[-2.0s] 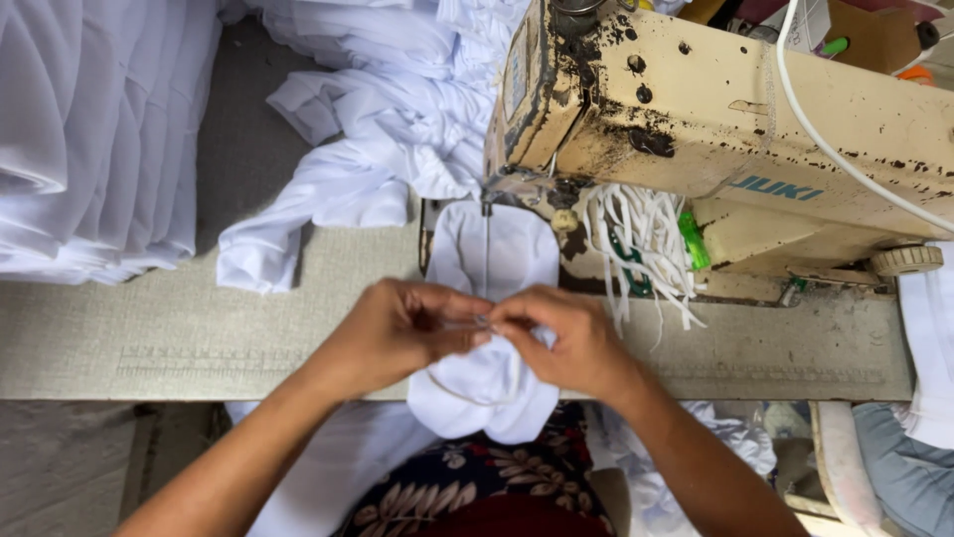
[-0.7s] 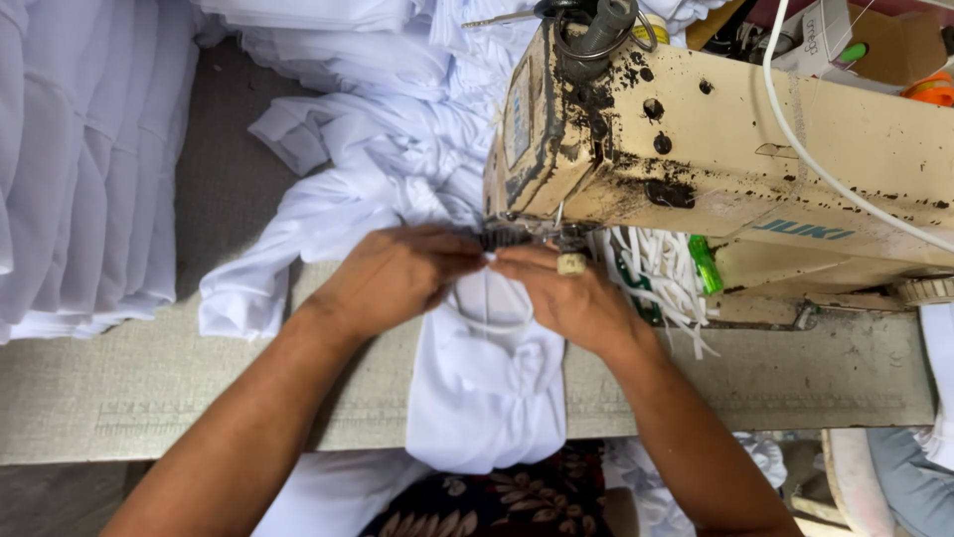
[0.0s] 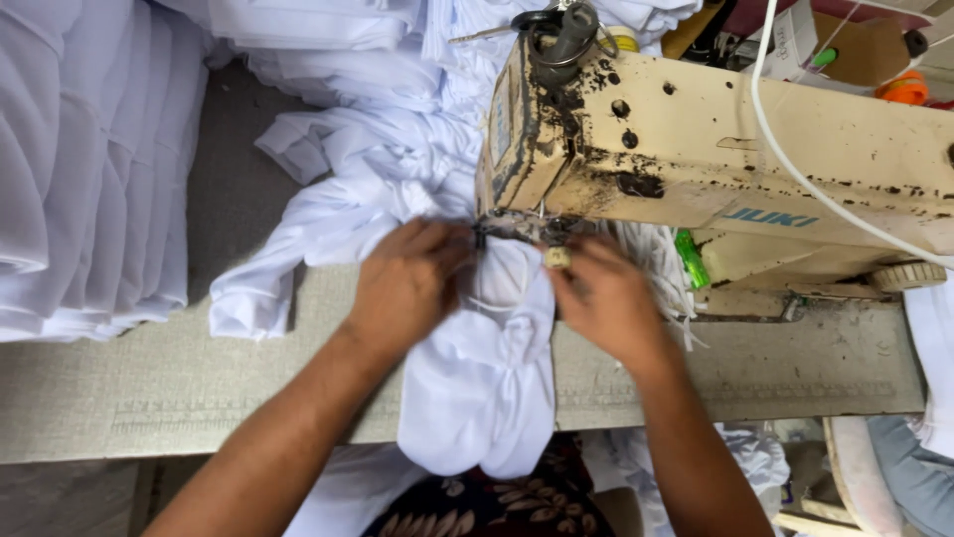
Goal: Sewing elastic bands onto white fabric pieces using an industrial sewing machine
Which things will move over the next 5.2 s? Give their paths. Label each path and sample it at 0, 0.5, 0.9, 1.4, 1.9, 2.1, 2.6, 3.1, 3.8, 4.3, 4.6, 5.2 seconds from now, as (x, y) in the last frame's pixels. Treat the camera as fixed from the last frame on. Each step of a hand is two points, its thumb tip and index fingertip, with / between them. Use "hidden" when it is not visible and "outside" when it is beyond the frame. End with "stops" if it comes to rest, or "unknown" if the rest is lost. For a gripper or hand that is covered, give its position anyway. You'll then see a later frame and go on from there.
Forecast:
white fabric piece: (480, 358) (487, 375) (469, 382) (400, 367) (407, 369) (410, 371) (420, 369) (311, 330) (353, 354) (326, 354) (319, 344) (327, 316)
white elastic band: (496, 298) hidden hidden hidden hidden hidden hidden hidden (495, 344) (462, 393) (461, 365) hidden
green thread snips: (626, 285) (626, 285) (637, 292) (638, 261) (521, 248) (516, 245) (615, 271) stops
left hand: (465, 268)/(476, 254) (528, 294)/(499, 228) (509, 283)/(504, 238) (471, 275)/(478, 261) (474, 278)/(494, 263) (474, 278)/(494, 263) (459, 361)/(452, 341) (400, 332)/(431, 288) (469, 470)/(506, 417) (474, 355)/(467, 338) (462, 335)/(486, 308) (399, 310)/(403, 274)
right hand: (553, 272)/(545, 258) (786, 305)/(785, 291) (612, 288)/(627, 278) (648, 263)/(651, 260) (523, 272)/(546, 273) (513, 263)/(533, 267) (471, 347)/(485, 291) (447, 431)/(467, 421) (513, 405)/(520, 330) (485, 420)/(472, 410) (490, 387)/(475, 383) (477, 307)/(460, 266)

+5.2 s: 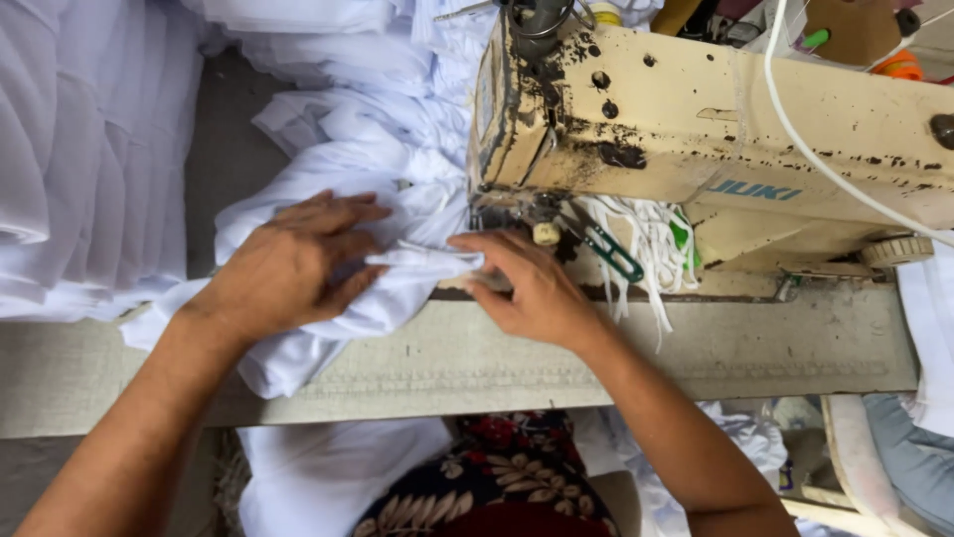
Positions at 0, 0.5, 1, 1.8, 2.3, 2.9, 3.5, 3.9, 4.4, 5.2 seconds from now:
white fabric piece: (320, 291) (317, 306) (334, 326) (284, 285) (297, 296) (341, 320) (311, 299) (314, 293) (326, 303) (324, 300)
left hand: (391, 285)/(394, 250) (481, 311)/(457, 318) (472, 441)/(473, 406) (424, 260)/(436, 251) (471, 318)/(479, 270) (479, 428)/(477, 413) (454, 285)/(473, 268) (425, 363)/(422, 354) (460, 316)/(489, 289) (467, 330)/(460, 312)
right hand: (469, 285)/(451, 244) (479, 386)/(475, 380) (497, 386)/(479, 372) (476, 282)/(464, 280) (434, 398)/(445, 390) (494, 399)/(475, 382) (478, 327)/(467, 327) (479, 312)/(467, 293) (480, 387)/(467, 379) (466, 383)/(449, 372)

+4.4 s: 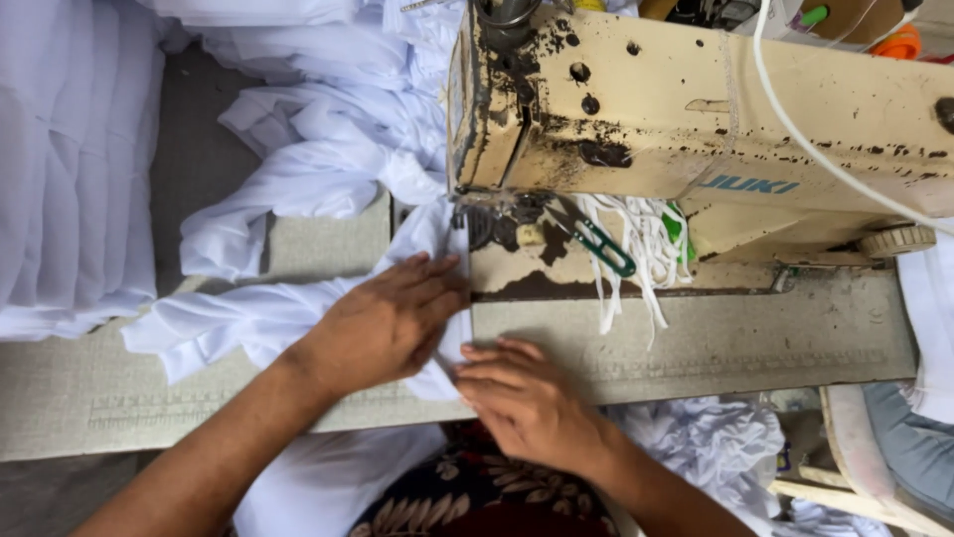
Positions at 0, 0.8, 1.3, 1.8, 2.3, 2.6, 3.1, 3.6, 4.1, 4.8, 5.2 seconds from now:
white fabric piece: (306, 310) (304, 307) (296, 255) stops
white fabric piece: hidden hidden hidden hidden (311, 469) (314, 469) (293, 518) outside (393, 523) (452, 443) (488, 359)
left hand: (446, 321)/(475, 292) (453, 336)/(447, 316) (421, 237)/(426, 223) (368, 383)/(378, 332) (417, 430)/(393, 417) (373, 435)/(375, 434) outside outside outside (465, 498)/(459, 421) (454, 287)/(453, 284)
right hand: (468, 395)/(454, 386) (453, 391)/(435, 380) (436, 301)/(419, 285) (454, 484)/(440, 460) (425, 444)/(420, 430) (392, 453)/(389, 411) (361, 534)/outside (452, 507)/(425, 492) outside/(429, 535) (485, 466)/(472, 438) (516, 269)/(518, 279)

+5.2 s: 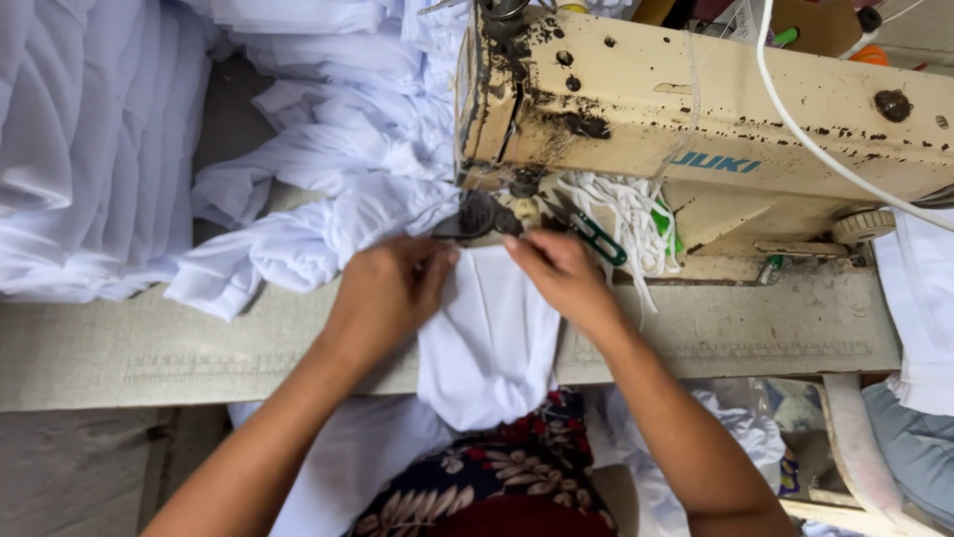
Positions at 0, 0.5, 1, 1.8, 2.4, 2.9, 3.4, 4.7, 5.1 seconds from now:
white fabric piece: (484, 336) (474, 321) (476, 320) (467, 304) (467, 304) (467, 304) (467, 304) (461, 307) (465, 314)
white elastic band: hidden hidden (488, 315) (387, 331) (452, 380) (439, 366) (459, 281) (464, 259) (489, 267)
left hand: (453, 259)/(452, 258) (443, 199)/(441, 191) (484, 315)/(500, 270) (197, 353)/(202, 347) (452, 356)/(459, 298) (453, 327)/(468, 293) (463, 230)/(461, 227) (434, 227)/(453, 221) (474, 250)/(475, 218)
right hand: (510, 247)/(512, 259) (521, 213)/(544, 207) (499, 313)/(490, 306) (585, 326)/(583, 313) (462, 366)/(460, 343) (467, 328)/(460, 322) (478, 239)/(472, 235) (501, 234)/(474, 230) (587, 238)/(583, 226)

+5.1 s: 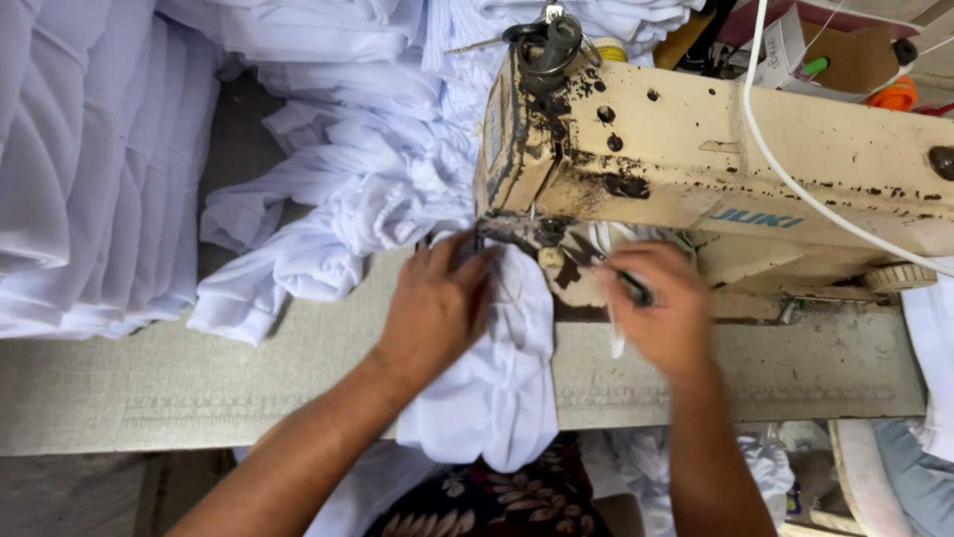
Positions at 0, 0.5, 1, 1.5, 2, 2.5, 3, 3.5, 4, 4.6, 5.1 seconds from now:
green thread snips: (623, 280) (623, 280) (610, 276) (537, 258) (573, 263) (626, 281) stops
white fabric piece: (484, 362) (495, 369) (432, 379) (422, 381) (408, 376) (425, 358) (318, 325) (348, 351) (326, 348) (314, 318) (316, 333)
white elastic band: (507, 306) hidden hidden hidden hidden hidden hidden (492, 337) (464, 389) hidden hidden
left hand: (492, 287)/(494, 254) (528, 301)/(503, 237) (484, 280)/(491, 257) (481, 283)/(493, 268) (461, 330)/(487, 282) (432, 428)/(417, 354) (481, 303)/(483, 279) (472, 468)/(506, 413) (464, 341)/(497, 315) (439, 264)/(457, 248) (498, 356)/(493, 336)
right hand: (610, 278)/(607, 266) (822, 310)/(798, 295) (600, 271)/(599, 252) (532, 273)/(553, 263) (551, 272)/(573, 240) (494, 321)/(510, 296) (464, 419)/(473, 404) (504, 408)/(507, 344) (485, 418)/(472, 407) (487, 291)/(474, 288) (458, 410)/(462, 397)

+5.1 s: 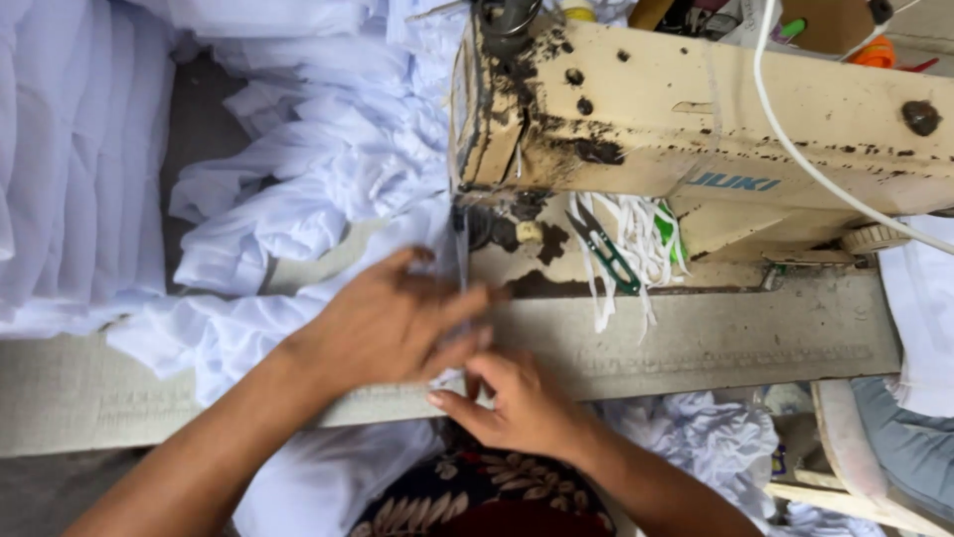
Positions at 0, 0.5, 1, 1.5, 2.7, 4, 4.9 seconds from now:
white fabric piece: (283, 321) (334, 338) (308, 321) (284, 305) (331, 326) (319, 320) (316, 298)
left hand: (474, 335)/(469, 315) (478, 430)/(486, 392) (449, 319)/(442, 310) (423, 269)/(437, 259) (465, 434)/(481, 408) (473, 397)/(445, 386) (454, 356)/(439, 333)
right hand: (439, 392)/(442, 380) (490, 376)/(496, 306) (468, 391)/(455, 378) (465, 289)/(449, 287) (486, 391)/(470, 362) (467, 408)/(461, 408) (460, 367)/(459, 370)

